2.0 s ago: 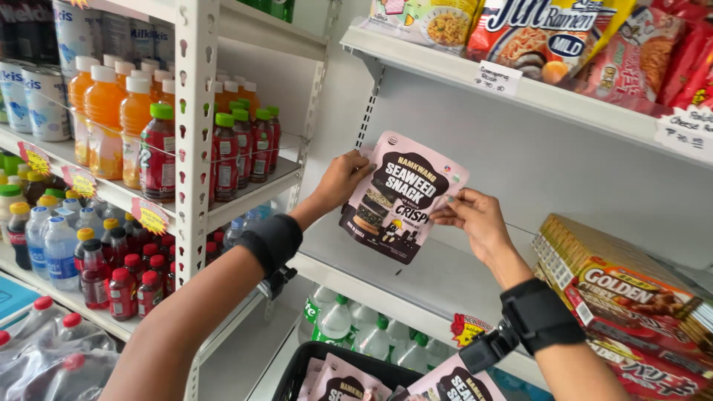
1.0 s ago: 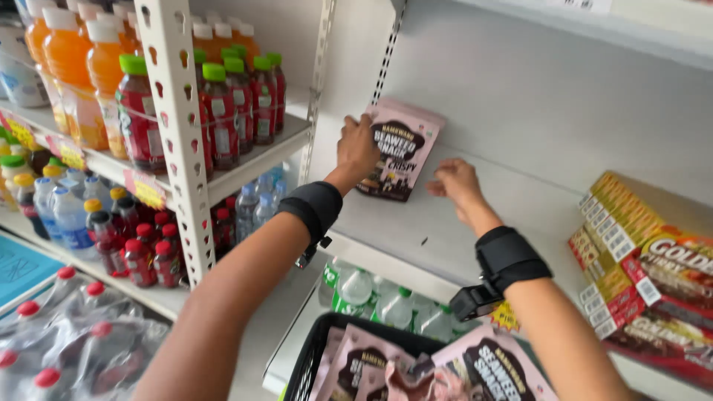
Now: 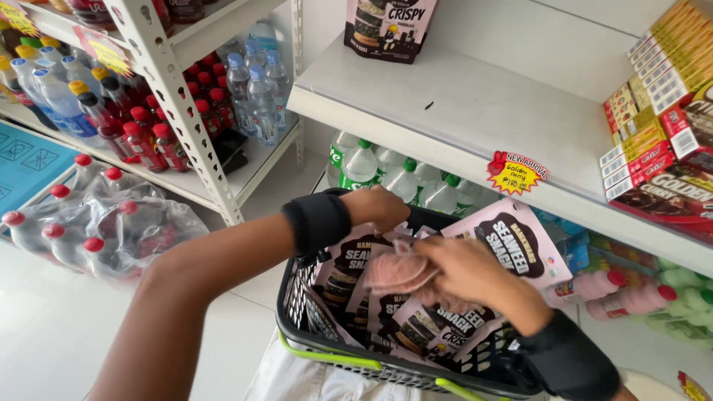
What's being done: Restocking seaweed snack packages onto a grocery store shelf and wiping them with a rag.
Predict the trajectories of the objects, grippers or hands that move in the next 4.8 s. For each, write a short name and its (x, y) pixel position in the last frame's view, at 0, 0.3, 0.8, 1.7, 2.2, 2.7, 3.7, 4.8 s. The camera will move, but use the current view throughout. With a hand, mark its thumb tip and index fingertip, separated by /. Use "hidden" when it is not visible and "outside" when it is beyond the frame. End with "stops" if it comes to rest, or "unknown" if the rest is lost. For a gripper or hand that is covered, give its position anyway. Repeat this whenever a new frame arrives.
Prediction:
pink seaweed snack pouch: hidden (431, 184) (453, 195) (435, 158) (437, 139) (455, 152) outside (385, 24)
pink striped rag: (403, 271) (522, 203) (511, 178) (473, 191) (453, 225) (426, 211) (382, 305) hidden
left hand: (376, 230)/(385, 223) (458, 165)/(450, 172) (437, 182)/(456, 179) (384, 162)/(418, 155) (444, 194)/(423, 137) (437, 219)/(444, 185) outside outside
right hand: (441, 275)/(419, 253) (515, 229)/(529, 152) (526, 190)/(551, 159) (457, 207)/(498, 178) (440, 239)/(464, 200) (420, 239)/(440, 202) (493, 28)/(485, 30) (442, 35)/(452, 26)

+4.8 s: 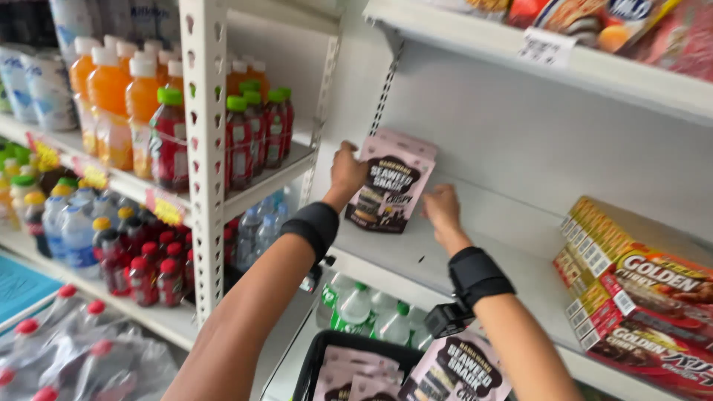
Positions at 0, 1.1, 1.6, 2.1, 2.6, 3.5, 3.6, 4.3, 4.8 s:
pink seaweed snack pouch: (459, 370) (461, 357) (447, 362) (448, 310) (445, 285) (399, 210) (397, 198) (382, 196) (389, 189)
pink striped rag: hidden outside (520, 360) (469, 290) (493, 329) outside stops
left hand: (368, 162)/(353, 148) (438, 345)/(424, 322) (450, 339)/(453, 335) (429, 313)/(440, 305) (402, 280)/(417, 281) (361, 180)/(357, 184) (358, 170)/(354, 170) (355, 169)/(348, 165) (377, 183)/(370, 159)
right hand: (426, 194)/(433, 188) outside (549, 339)/(534, 335) (469, 309)/(475, 280) (491, 317)/(510, 299) (433, 227)/(430, 226) (434, 210)/(429, 211) (412, 200)/(411, 200) (431, 216)/(437, 199)

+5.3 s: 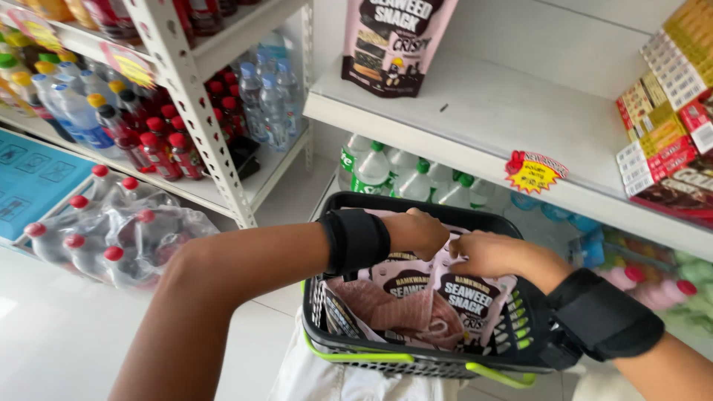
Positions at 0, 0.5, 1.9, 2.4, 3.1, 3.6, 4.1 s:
pink seaweed snack pouch: (470, 299) (464, 287) (437, 193) (427, 189) (446, 191) (430, 188) (436, 168)
pink striped rag: (399, 312) (399, 312) (366, 327) (426, 281) (484, 188) (472, 163) (483, 142)
left hand: (424, 254)/(431, 245) (445, 260)/(453, 248) (416, 139)/(411, 138) (397, 138)/(391, 137) (429, 188)/(446, 181) (397, 172)/(429, 177) (402, 157)/(437, 157)
right hand: (452, 272)/(456, 259) (487, 283)/(475, 257) (371, 327)/(347, 313) (467, 270)/(455, 252) (481, 183)/(522, 156) (475, 161)/(484, 125) (464, 175)/(485, 138)

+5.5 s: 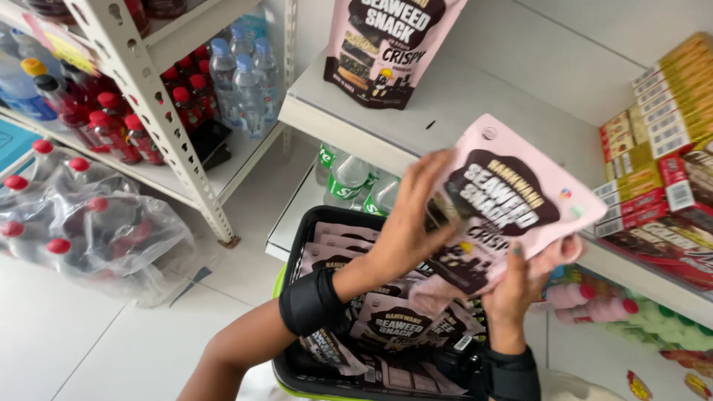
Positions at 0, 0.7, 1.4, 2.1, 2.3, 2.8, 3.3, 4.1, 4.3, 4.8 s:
pink seaweed snack pouch: (501, 209) (424, 202) (435, 223) (462, 254) (454, 244) (474, 203) (559, 74) (513, 54) (507, 62) (526, 20)
pink striped rag: (535, 265) (433, 336) (379, 367) stops
left hand: (460, 223)/(448, 154) (410, 173)/(403, 110) (419, 193)/(424, 162) (431, 205)/(453, 188) (422, 198)/(443, 177) (446, 147)/(442, 75) outside outside (545, 1)/outside outside
right hand: (514, 244)/(544, 212) (452, 252)/(437, 234) (460, 231)/(450, 226) (495, 269)/(470, 270) (492, 255)/(471, 274) (530, 192)/(525, 194) (664, 12)/(664, 9) (562, 6)/(559, 19) (553, 9)/(546, 18) outside

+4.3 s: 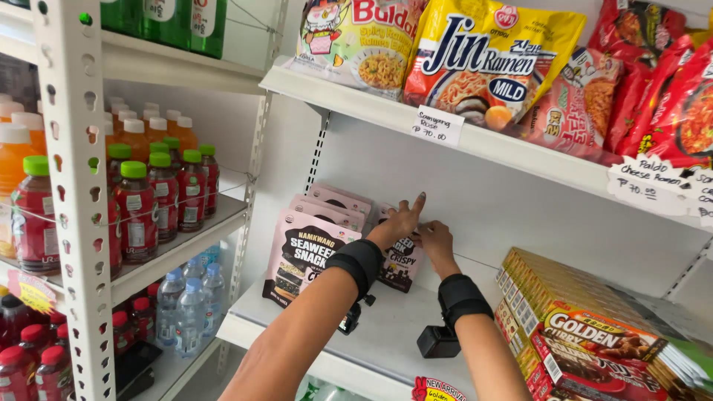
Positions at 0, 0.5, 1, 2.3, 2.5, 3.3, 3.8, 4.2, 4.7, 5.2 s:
pink seaweed snack pouch: (401, 256) (391, 242) (363, 259) stops
pink seaweed snack pouch: hidden hidden hidden outside outside (377, 391) (367, 380) (358, 372) (398, 394) outside
left hand: (417, 218)/(425, 196) (423, 207)/(424, 202) outside (351, 392)/(357, 382) (344, 389)/(351, 376) (355, 399)/(362, 380) (348, 393)/(356, 383) (305, 361)/(318, 374) (341, 384)/(328, 334) outside/(371, 392)
right hand: (421, 224)/(420, 228) (434, 225)/(432, 214) outside outside/(427, 399) outside/(406, 393) outside/(398, 372) outside/(384, 376) (435, 399)/(445, 374) outside/(419, 383) outside/(440, 378)

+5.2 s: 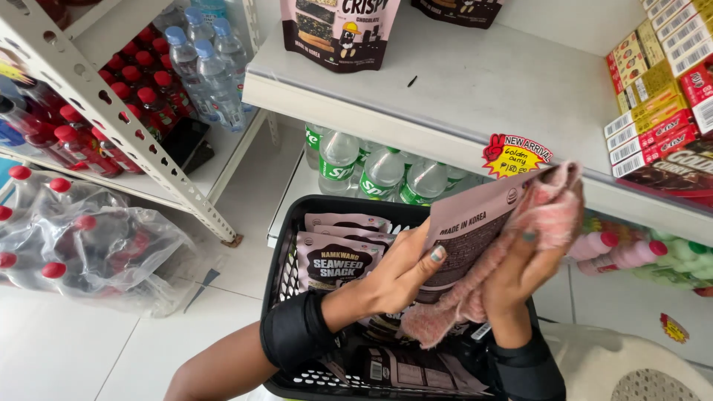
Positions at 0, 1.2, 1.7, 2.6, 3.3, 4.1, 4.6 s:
pink seaweed snack pouch: (474, 234) (429, 304) (427, 230) outside outside outside outside
pink striped rag: (518, 245) (461, 333) (403, 314) (380, 239) stops
yellow and red starburst price tag: (516, 157) (516, 157) (516, 157) (516, 157) (516, 157) (537, 176) (630, 201)
left hand: (443, 252)/(458, 207) (429, 235)/(426, 234) (372, 168)/(367, 179) outside outside (515, 133)/(517, 132) (589, 159)/(597, 153)
right hand: (532, 227)/(563, 189) (423, 250)/(419, 255) (462, 236)/(458, 216) outside outside (558, 157)/(554, 151) (654, 185)/(643, 178)

